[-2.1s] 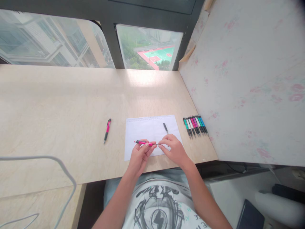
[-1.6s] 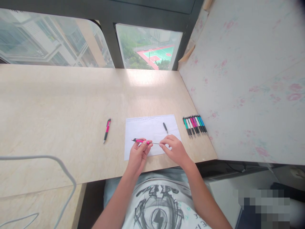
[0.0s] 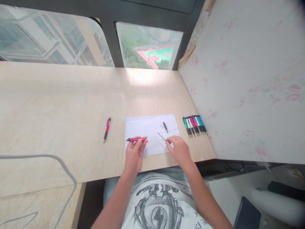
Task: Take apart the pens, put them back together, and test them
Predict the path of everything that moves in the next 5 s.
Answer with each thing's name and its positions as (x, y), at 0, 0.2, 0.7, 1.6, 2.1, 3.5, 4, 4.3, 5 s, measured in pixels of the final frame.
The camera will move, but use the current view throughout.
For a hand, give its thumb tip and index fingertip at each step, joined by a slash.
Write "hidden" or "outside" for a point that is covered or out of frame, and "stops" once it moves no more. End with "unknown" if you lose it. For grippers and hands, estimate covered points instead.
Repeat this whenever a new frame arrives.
pink pen barrel: (136, 140) (138, 140) (139, 140) (149, 140) (143, 138) (145, 140) (145, 140) (145, 139) (149, 140)
thin ink refill: (163, 137) (160, 132) (160, 128) stops
left hand: (143, 139)/(140, 138) (144, 140)/(142, 138) (146, 140)/(144, 138) (153, 142)/(151, 138) (149, 140)/(145, 136) (152, 141)/(149, 137) (152, 141)/(149, 137) (152, 141)/(148, 136) (152, 142)/(143, 133)
right hand: (168, 143)/(166, 144) (163, 137)/(162, 137) (162, 136)/(159, 135) (152, 142)/(150, 136) (154, 137)/(150, 138) (157, 130)/(157, 131) (157, 130)/(157, 131) (156, 131)/(155, 131) (153, 146)/(151, 143)

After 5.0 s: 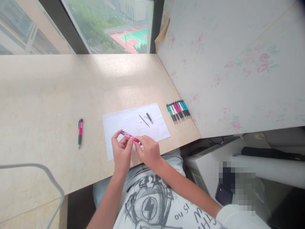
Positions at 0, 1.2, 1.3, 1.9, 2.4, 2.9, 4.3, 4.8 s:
pink pen barrel: (131, 137) (132, 123) (132, 123) (132, 124) (132, 124) (132, 124) (127, 138) (130, 138)
left hand: (133, 138)/(123, 130) (131, 143)/(131, 137) (132, 144)/(132, 137) (135, 146)/(137, 143) (135, 147)/(137, 144) (115, 144)/(118, 141) (127, 137)/(126, 138) (131, 138)/(130, 136)
right hand: (136, 143)/(134, 139) (136, 130)/(138, 131) (135, 129)/(138, 132) (151, 134)/(151, 137) (150, 134)/(151, 138) (152, 134)/(151, 137) (141, 138)/(139, 137) (140, 138)/(137, 138)

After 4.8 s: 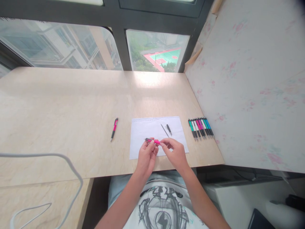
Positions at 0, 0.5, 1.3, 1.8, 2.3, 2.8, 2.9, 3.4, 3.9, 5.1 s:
pink pen barrel: (153, 141) (153, 141) (149, 140) (146, 138) (148, 138) (152, 140) (152, 140) (148, 139) stops
thin ink refill: (165, 130) (165, 130) (160, 133) (161, 136) (163, 141) (162, 141) (162, 141) (159, 138) stops
left hand: (155, 142)/(153, 140) (154, 142)/(153, 140) (148, 140)/(149, 138) (146, 139)/(147, 137) (148, 139)/(148, 138) (153, 141)/(153, 140) (153, 141)/(154, 140) (149, 140)/(148, 138) stops
right hand: (162, 144)/(160, 143) (160, 144)/(159, 145) (167, 137)/(167, 138) (171, 140)/(168, 140) (173, 142)/(172, 142) (167, 141)/(167, 144) (167, 141)/(167, 143) (171, 133)/(170, 130) (166, 129)/(165, 130) (170, 138)/(169, 136)

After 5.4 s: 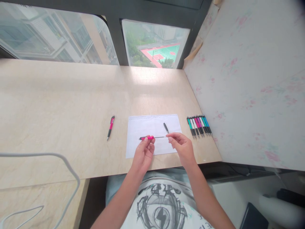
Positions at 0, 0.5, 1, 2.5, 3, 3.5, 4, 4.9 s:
black pen grip with tip: (166, 128) (166, 128) (166, 128) (170, 138) (164, 139) (163, 140) stops
right hand: (169, 139)/(168, 136) (165, 140)/(163, 139) (169, 132)/(169, 130) (177, 139)/(176, 137) (169, 142)/(168, 139) (168, 142)/(167, 140) (170, 141)/(170, 145) (167, 143)/(164, 140)

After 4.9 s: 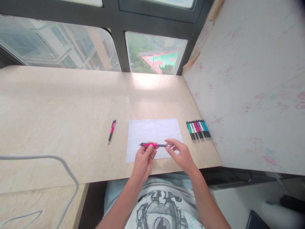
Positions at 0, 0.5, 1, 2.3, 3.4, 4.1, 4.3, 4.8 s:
pink pen barrel: (149, 145) (150, 145) (150, 146) (149, 145) (182, 138) (189, 138) stops
black pen grip with tip: (163, 146) (162, 146) (164, 146) (161, 146) (173, 151) (175, 147) stops
right hand: (167, 147)/(164, 143) (167, 146)/(167, 150) (169, 144)/(171, 156) (165, 146)/(165, 152) (187, 129)/(185, 139) (195, 130)/(192, 140) stops

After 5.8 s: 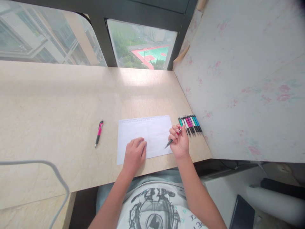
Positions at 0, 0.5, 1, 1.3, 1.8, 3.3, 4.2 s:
pink pen barrel: (178, 133) (176, 133) (179, 131) (180, 135) (181, 134) (169, 117) (169, 117)
black pen grip with tip: (169, 143) (167, 139) (170, 142) (168, 144) (169, 143) (161, 118) (161, 118)
right hand: (183, 124)/(181, 128) (183, 124)/(179, 125) (185, 124)/(180, 127) (186, 127)/(183, 135) (188, 126)/(184, 135) (159, 114)/(161, 121) (160, 114)/(162, 121)

